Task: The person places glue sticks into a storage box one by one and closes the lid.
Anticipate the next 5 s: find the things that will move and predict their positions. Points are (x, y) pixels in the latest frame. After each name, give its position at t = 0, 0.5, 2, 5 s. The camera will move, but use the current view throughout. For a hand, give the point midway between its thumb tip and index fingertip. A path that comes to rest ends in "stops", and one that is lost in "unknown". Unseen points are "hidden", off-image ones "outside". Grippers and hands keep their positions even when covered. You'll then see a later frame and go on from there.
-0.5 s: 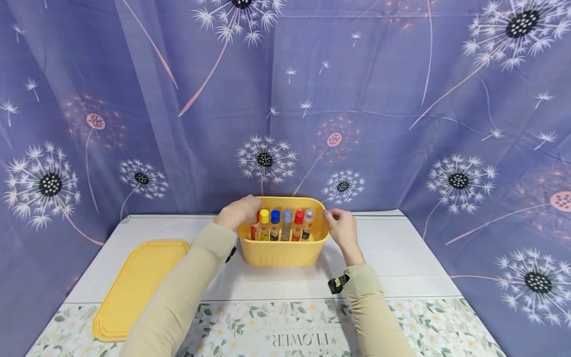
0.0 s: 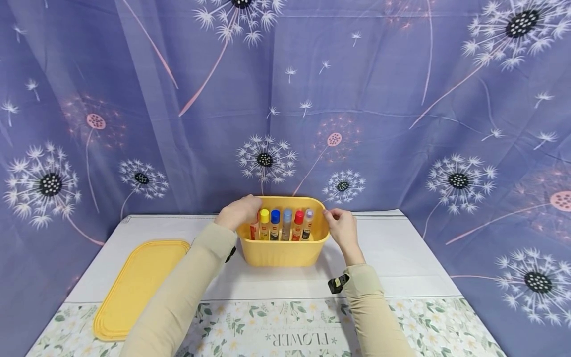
yellow plastic box lid: (140, 288) (140, 288) (140, 288) (153, 287)
left hand: (258, 219) (269, 208) (169, 244) (120, 292)

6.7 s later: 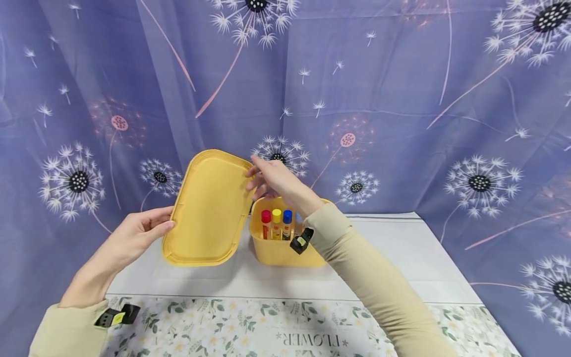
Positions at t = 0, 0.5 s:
left hand: (180, 217) (200, 214)
right hand: (252, 168) (262, 161)

